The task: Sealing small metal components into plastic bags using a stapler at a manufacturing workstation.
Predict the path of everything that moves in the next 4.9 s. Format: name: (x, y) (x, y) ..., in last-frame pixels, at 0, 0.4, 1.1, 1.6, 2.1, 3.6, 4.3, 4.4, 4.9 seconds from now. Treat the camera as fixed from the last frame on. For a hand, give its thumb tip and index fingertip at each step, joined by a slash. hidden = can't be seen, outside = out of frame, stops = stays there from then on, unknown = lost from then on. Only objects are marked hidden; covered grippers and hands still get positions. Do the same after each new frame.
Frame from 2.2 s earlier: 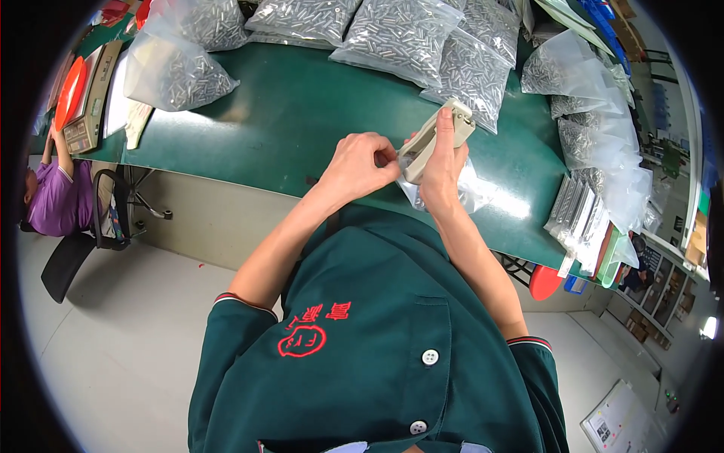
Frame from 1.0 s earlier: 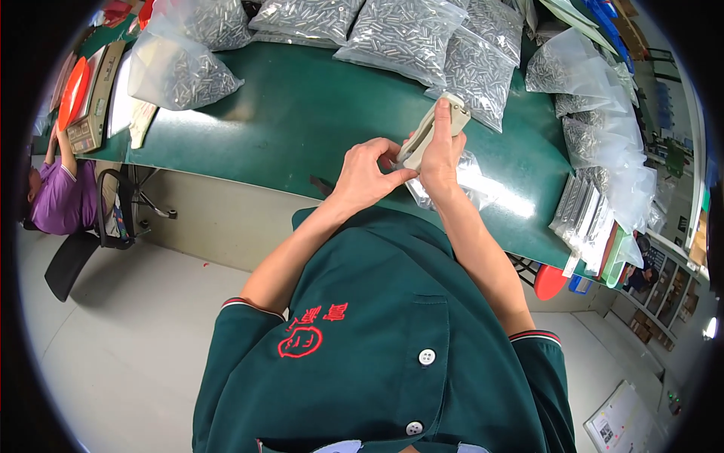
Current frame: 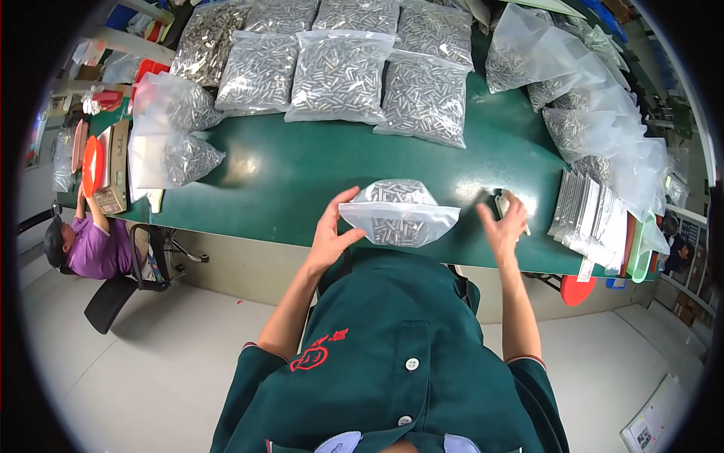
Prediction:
stapled bag of metal pins: (398, 213) (397, 214) (410, 193) (412, 201) (410, 199) (410, 196) (437, 144) (442, 117) (434, 24)
left hand: (360, 227)/(356, 197) (350, 231)/(353, 227) (401, 203)/(366, 201) (402, 216)/(377, 208) (398, 196)/(375, 208) (395, 190)/(365, 197) (415, 135)/(395, 148) (422, 106)/(400, 121) (434, 37)/(429, 13)
right hand: (476, 213)/(500, 201) (436, 237)/(440, 232) (421, 190)/(425, 191) (419, 206)/(434, 201) (423, 209)/(431, 216) (423, 189)/(446, 188) (465, 140)/(474, 142) (472, 111)/(481, 114) (442, 29)/(467, 34)

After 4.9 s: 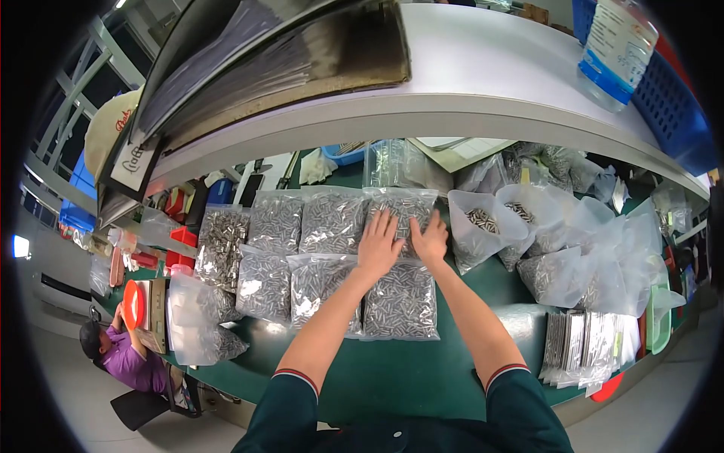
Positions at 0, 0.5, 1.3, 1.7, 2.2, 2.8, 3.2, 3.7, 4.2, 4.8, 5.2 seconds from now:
clear bag of metal pins: (481, 230) (481, 230) (484, 232) (483, 273) (460, 386) (407, 422) (395, 431) stops
left hand: (399, 242)/(390, 217) (397, 228)/(375, 203) (431, 302)/(430, 282) (393, 397)/(394, 389) (453, 368)/(451, 352) (365, 409)/(363, 409) (354, 441)/(360, 411) (370, 436)/(379, 423) (368, 432)/(376, 425) (369, 429)/(375, 428) (366, 428)/(375, 421)
right hand: (409, 223)/(434, 216) (416, 217)/(425, 227) (474, 246)/(479, 238) (473, 299)/(476, 302) (427, 408)/(435, 411) (449, 438)/(451, 439) (438, 448)/(444, 435) (414, 443)/(419, 434) (416, 448)/(431, 435) (413, 449)/(416, 441) (425, 441)/(423, 440)

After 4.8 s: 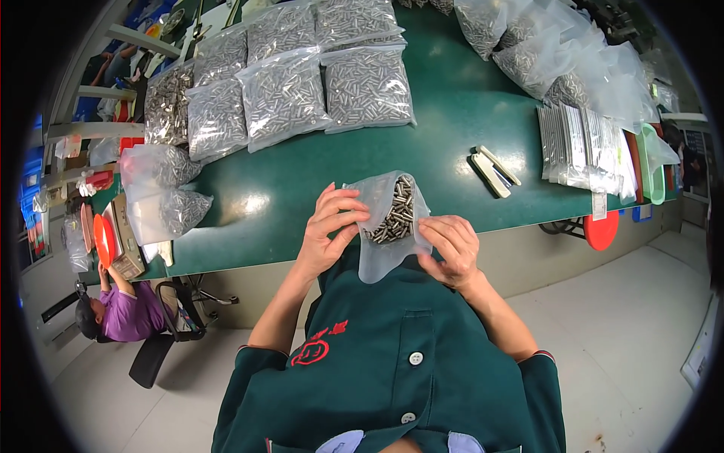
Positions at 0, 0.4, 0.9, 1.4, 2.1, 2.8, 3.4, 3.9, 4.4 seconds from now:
clear bag of metal pins: (388, 221) (391, 217) (395, 204) (399, 207) (382, 213) (384, 210) (385, 227) (386, 226) (386, 221)
left hand: (357, 226)/(364, 220) (353, 224)/(361, 206) (351, 205)/(352, 197) (368, 209)/(374, 203) (322, 230)/(327, 223) (333, 251)/(335, 233) (318, 261)/(316, 259) (347, 259)/(331, 229) (334, 248)/(340, 242)
right hand: (420, 247)/(421, 228) (433, 234)/(430, 228) (451, 217)/(453, 216) (439, 215)/(439, 210) (451, 214)/(447, 213) (436, 238)/(437, 219) (456, 250)/(461, 239) (445, 247)/(439, 224) (441, 224)/(445, 219)

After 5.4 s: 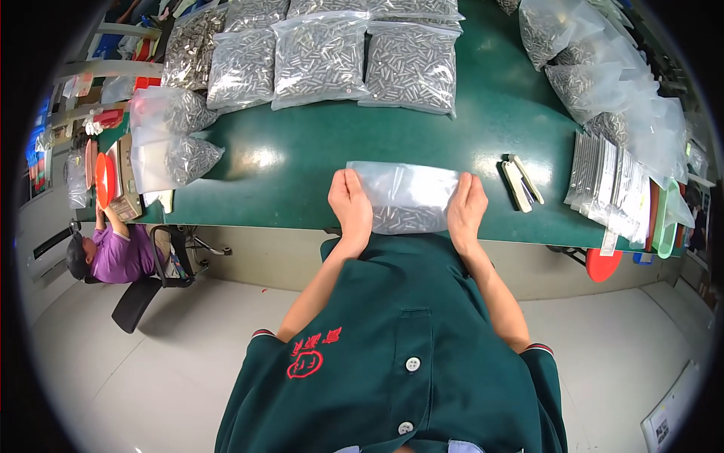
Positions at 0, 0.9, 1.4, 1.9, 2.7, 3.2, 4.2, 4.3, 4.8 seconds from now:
left hand: (344, 172)/(354, 186) (349, 174)/(355, 185) (346, 169)/(352, 181) (349, 165)/(352, 168) (414, 158)/(399, 161) (380, 159)/(376, 158) (347, 176)/(349, 166) (351, 178)/(355, 167) (351, 178)/(356, 167)
right hand: (463, 174)/(455, 185) (450, 174)/(447, 190) (465, 178)/(460, 183) (448, 168)/(450, 170) (440, 166)/(448, 177) (457, 166)/(457, 162) (454, 182)/(453, 176) (453, 185)/(451, 174) (450, 187)/(449, 176)

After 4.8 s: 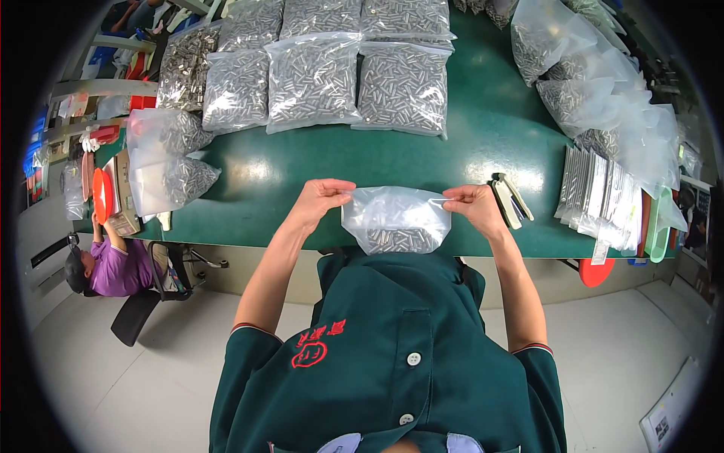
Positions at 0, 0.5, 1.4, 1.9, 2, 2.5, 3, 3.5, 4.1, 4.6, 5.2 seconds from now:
left hand: (346, 201)/(351, 189) (343, 203)/(347, 192) (332, 218)/(332, 215) (353, 205)/(355, 209) (354, 205)/(356, 206) (342, 200)/(347, 201) (395, 197)/(387, 199) (404, 223)/(386, 210) (406, 224)/(390, 228) (401, 222)/(383, 224) (367, 231)/(367, 216)
right hand: (442, 207)/(441, 196) (447, 205)/(446, 197) (456, 228)/(458, 222) (435, 207)/(434, 211) (437, 205)/(437, 209) (450, 201)/(450, 206) (451, 199)/(451, 206) (450, 208)/(446, 210) (457, 225)/(445, 216) (454, 224)/(452, 224) (449, 218)/(453, 217)

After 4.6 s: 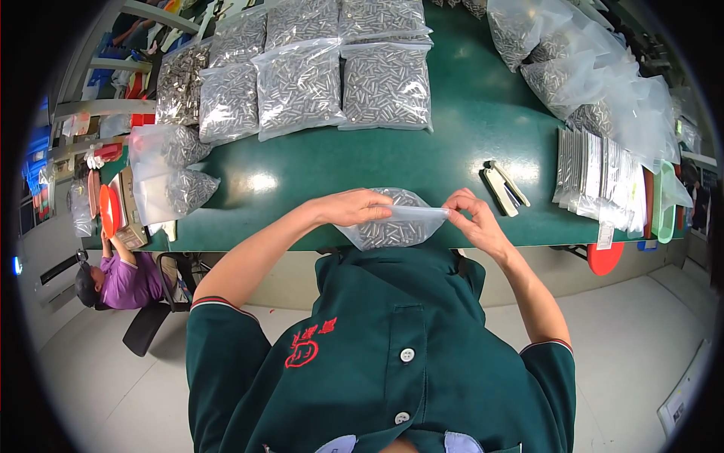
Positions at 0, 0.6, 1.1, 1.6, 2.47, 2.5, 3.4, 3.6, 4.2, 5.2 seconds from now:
beige stapler: (505, 188) (505, 188) (505, 188) (505, 188) (505, 188) (505, 188) (505, 188) (503, 185) (467, 184) (450, 180)
left hand: (390, 214)/(374, 218) (358, 227)/(358, 213) (340, 208)/(345, 208) (338, 204)/(346, 200) (397, 207)/(392, 203) (397, 206)/(391, 205) (404, 199)/(397, 202) (409, 203)/(403, 202) (412, 203)/(411, 200) (416, 204)/(414, 201)
right hand: (444, 214)/(442, 213) (439, 208)/(444, 208) (438, 205)/(443, 209) (438, 200)/(438, 208) (442, 199)/(443, 207) (443, 199)/(444, 206) (469, 186)/(488, 169) (486, 187)/(513, 171) (455, 177)/(453, 165) (446, 160)/(443, 171)

